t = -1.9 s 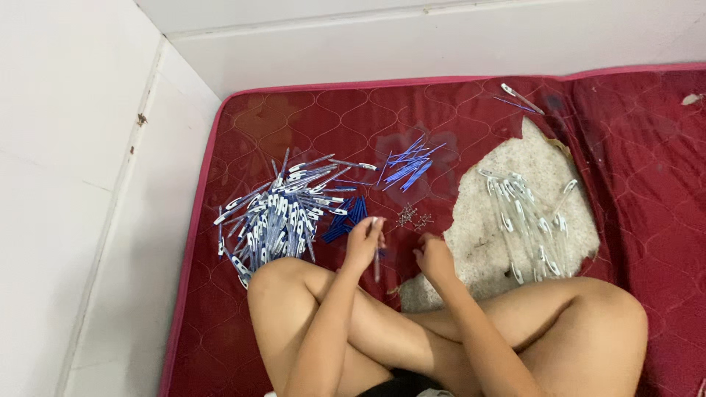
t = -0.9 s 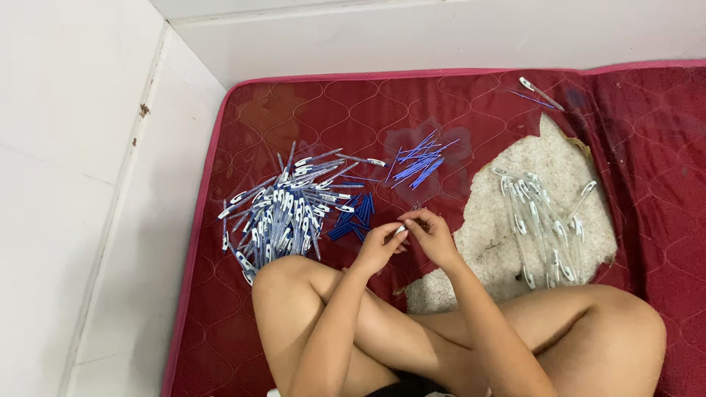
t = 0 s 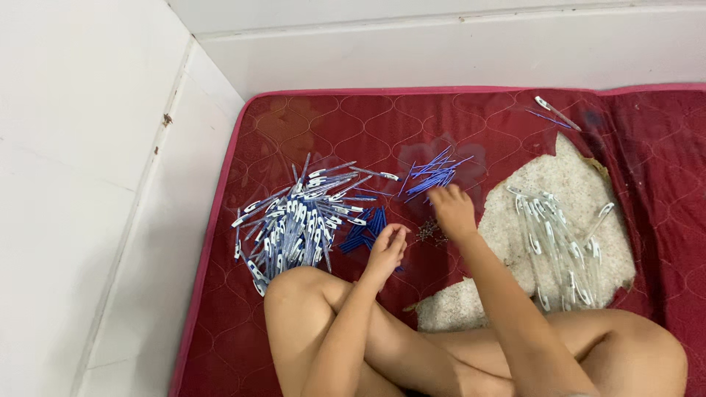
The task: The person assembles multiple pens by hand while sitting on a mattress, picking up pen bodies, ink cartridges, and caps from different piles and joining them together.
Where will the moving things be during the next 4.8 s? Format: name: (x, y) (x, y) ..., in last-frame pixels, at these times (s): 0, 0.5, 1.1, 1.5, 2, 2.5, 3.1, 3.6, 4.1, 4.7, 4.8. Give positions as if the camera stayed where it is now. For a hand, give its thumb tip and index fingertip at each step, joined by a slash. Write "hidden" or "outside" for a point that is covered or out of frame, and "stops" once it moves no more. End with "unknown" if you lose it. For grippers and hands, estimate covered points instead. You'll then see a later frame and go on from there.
clear pen body with white clip: (395, 235) (404, 237) (401, 237) (399, 236) (380, 235) (408, 250) (409, 255) (419, 261) (424, 266) stops
thin blue ink cartridge: hidden (430, 216) (429, 217) (413, 220) (393, 220) (424, 245) hidden hidden hidden hidden hidden
dark blue pen cap: hidden hidden hidden hidden hidden (444, 239) (441, 244) (439, 260) hidden hidden hidden
left hand: (404, 228)/(410, 230) (413, 235)/(414, 231) (413, 234)/(413, 230) (410, 230)/(412, 233) (390, 223)/(396, 225) (421, 249)/(422, 252) (423, 255)/(424, 255) (428, 268)/(431, 257) (426, 275)/(428, 264) (431, 281)/(433, 269) (432, 280)/(434, 267)
right hand: (437, 202)/(430, 194) (447, 200)/(449, 195) (450, 199)/(452, 194) (420, 209)/(420, 205) (395, 263)/(394, 252) (448, 236)/(445, 234) (442, 241)/(441, 238) (447, 256)/(441, 266) (440, 262)/(437, 264) (443, 256)/(447, 286) (444, 256)/(443, 285)

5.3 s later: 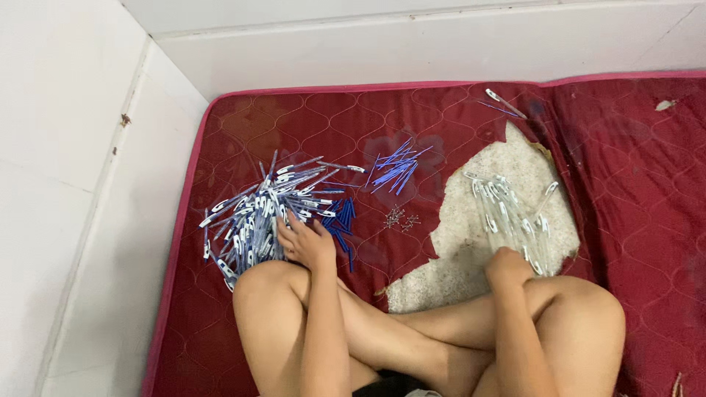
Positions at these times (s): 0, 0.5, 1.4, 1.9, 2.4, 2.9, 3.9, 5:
clear pen body with white clip: hidden (486, 232) (381, 223) (390, 228) (367, 220) (349, 214) (373, 216) (345, 212)
thin blue ink cartridge: (372, 170) (372, 170) (372, 170) (372, 170) (372, 170) (370, 164) (400, 191) (350, 187)
left hand: (317, 223)/(288, 211) (395, 234)/(385, 216) (387, 221)/(386, 216) (398, 226)/(397, 221) (373, 211)/(381, 214) (354, 203)/(361, 206) (381, 209)/(382, 206) (350, 200)/(351, 198)
right hand: (499, 261)/(505, 264) (483, 240)/(488, 234) (406, 212)/(405, 210) (400, 224)/(397, 221) (388, 199)/(381, 194) (364, 185)/(363, 184) (421, 175)/(423, 171) (362, 228)/(363, 222)

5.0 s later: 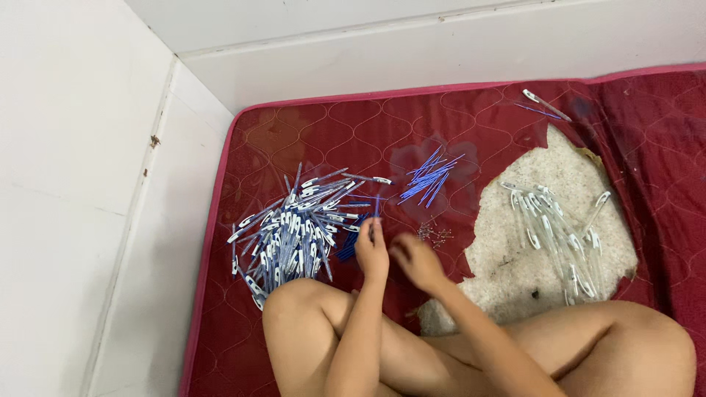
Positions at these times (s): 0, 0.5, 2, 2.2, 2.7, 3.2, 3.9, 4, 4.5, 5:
clear pen body with white clip: (372, 232) (395, 238) (427, 264) (428, 266) (429, 260) (430, 266) (427, 263) (428, 263) (432, 269) (317, 226)
thin blue ink cartridge: (377, 206) (406, 225) hidden hidden hidden hidden hidden hidden hidden hidden
dark blue pen cap: hidden (421, 257) hidden hidden (446, 260) hidden hidden hidden hidden hidden
left hand: (377, 220)/(378, 217) (408, 226)/(409, 233) (439, 271)/(438, 260) (440, 276)/(438, 264) (437, 271)/(435, 262) (439, 276)/(439, 265) (436, 273)/(435, 262) (438, 276)/(437, 264) (440, 281)/(441, 269) (324, 235)/(312, 238)
right hand: (390, 248)/(391, 241) (423, 255)/(421, 244) (441, 258)/(437, 266) (443, 256)/(444, 281) (458, 256)/(449, 253) (445, 258)/(441, 274) (449, 260)/(445, 254) (446, 263)/(442, 260) (444, 255)/(447, 283) (525, 242)/(540, 233)

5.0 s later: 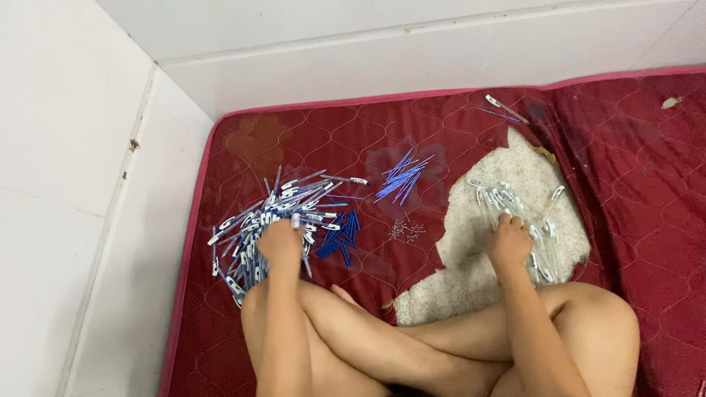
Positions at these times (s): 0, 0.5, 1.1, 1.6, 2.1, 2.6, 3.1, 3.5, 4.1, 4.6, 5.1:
clear pen body with white clip: hidden (512, 228) (383, 230) (371, 224) (370, 229) (342, 225) (342, 225) (356, 218) (361, 220) (342, 221) (324, 225)
thin blue ink cartridge: hidden hidden (341, 196) (341, 196) (341, 196) (341, 196) (350, 195) (367, 197) (368, 201) (345, 194) (320, 200)
left hand: (303, 231)/(291, 235) (314, 229)/(300, 225) (381, 233)/(382, 231) (371, 221)/(377, 216) (376, 224)/(378, 219) (345, 216)/(350, 215) (346, 218)/(351, 216) (359, 215)/(362, 212) (364, 218)/(368, 216) (343, 210)/(351, 215) (322, 217)/(330, 219)
right hand: (490, 232)/(503, 224) (503, 228)/(510, 231) (401, 211)/(407, 207) (381, 213)/(379, 206) (375, 218)/(372, 211) (365, 206)/(350, 192) (366, 202)/(363, 202) (365, 200)/(363, 198) (366, 201)/(365, 199) (353, 218)/(349, 212) (347, 210)/(337, 204)

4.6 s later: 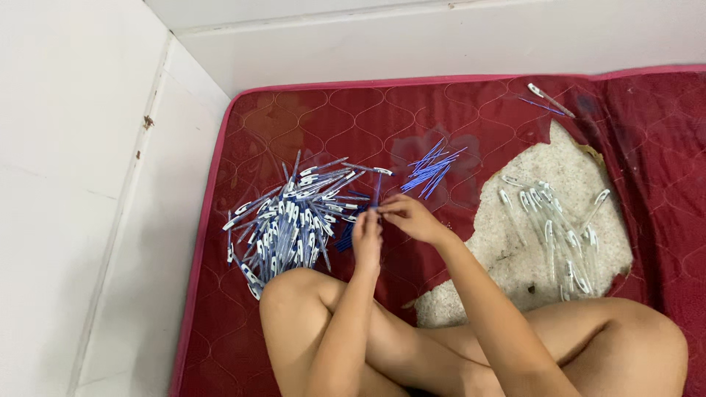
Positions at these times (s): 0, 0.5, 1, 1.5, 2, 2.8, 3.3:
clear pen body with white clip: (370, 219) (349, 221) (352, 220) (402, 238) (424, 272) (429, 270) (431, 269)
thin blue ink cartridge: (377, 193) (348, 196) (356, 194) (439, 223) (481, 272) stops
dark blue pen cap: hidden hidden (371, 203) (476, 224) (495, 257) (497, 256) (484, 265)
left hand: (371, 207)/(379, 213) (347, 213)/(355, 215) (355, 213)/(361, 212) (418, 233)/(416, 229) (449, 271)/(448, 268) (451, 270)/(452, 268) (454, 269)/(454, 267)
right hand: (382, 216)/(377, 210) (371, 204)/(360, 197) (371, 203)/(375, 199) (483, 230)/(482, 226) (509, 258)/(503, 254) (512, 258)/(507, 255) (492, 273)/(479, 270)

